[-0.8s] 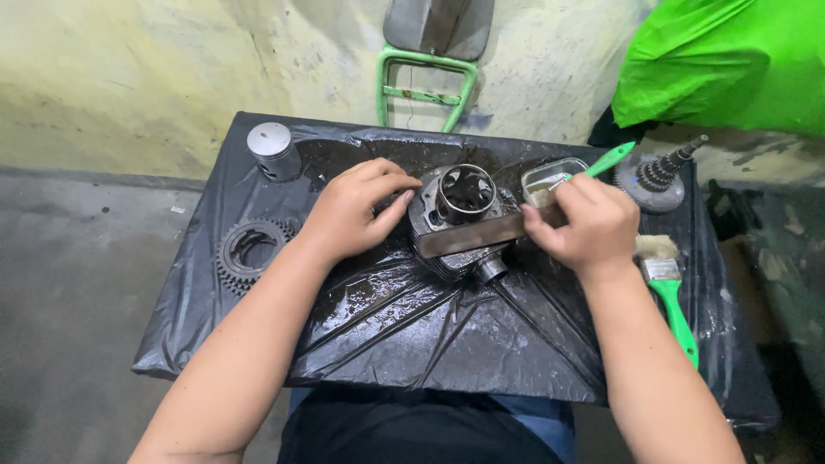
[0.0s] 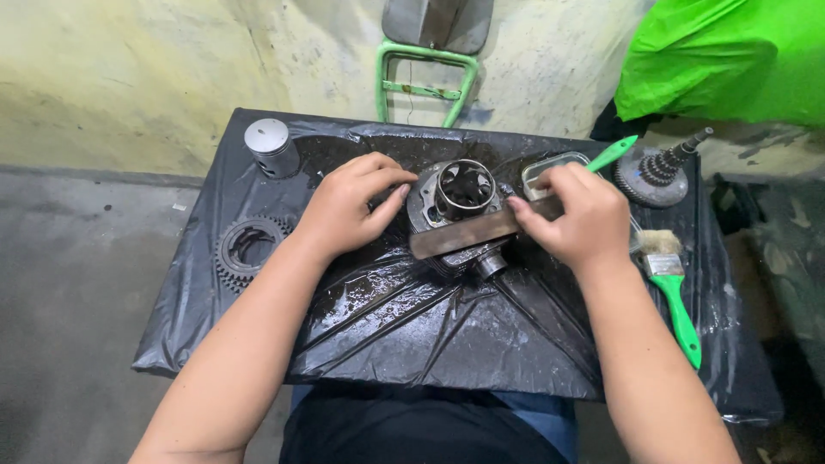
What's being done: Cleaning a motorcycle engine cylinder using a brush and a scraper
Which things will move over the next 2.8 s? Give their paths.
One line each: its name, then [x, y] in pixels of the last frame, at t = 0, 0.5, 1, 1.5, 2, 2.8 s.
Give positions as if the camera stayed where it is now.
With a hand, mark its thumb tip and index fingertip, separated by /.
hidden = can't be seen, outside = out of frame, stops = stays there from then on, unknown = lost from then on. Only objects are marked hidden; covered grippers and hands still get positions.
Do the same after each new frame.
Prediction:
flat metal scraper: [478, 229] [473, 233] [501, 221] [537, 209] [504, 219] [532, 225]
right hand: [510, 200]/[541, 189] [503, 200]/[523, 192] [530, 188]/[547, 175] [564, 174]/[581, 160] [535, 184]/[548, 170] [563, 185]/[574, 188]

